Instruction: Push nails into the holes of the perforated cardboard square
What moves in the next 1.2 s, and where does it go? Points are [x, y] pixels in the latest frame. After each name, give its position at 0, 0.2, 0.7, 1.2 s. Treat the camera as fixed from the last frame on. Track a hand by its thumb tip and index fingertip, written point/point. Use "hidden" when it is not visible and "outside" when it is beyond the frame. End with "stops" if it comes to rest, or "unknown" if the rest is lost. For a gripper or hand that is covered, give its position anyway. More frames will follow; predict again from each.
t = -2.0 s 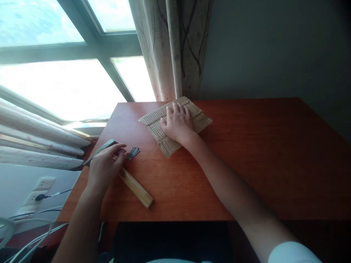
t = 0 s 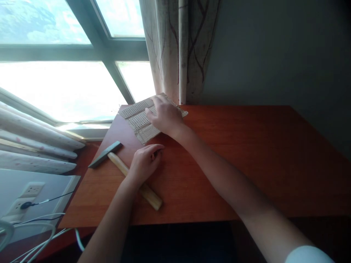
small dark nail: [160, 150] [179, 153] hidden hidden
left hand: [160, 152]/[165, 150] [177, 154]/[183, 152] [214, 133]/[214, 137] [208, 133]/[205, 142]
right hand: [151, 110]/[153, 104] [190, 112]/[184, 111] [207, 124]/[198, 130] [203, 127]/[195, 133]

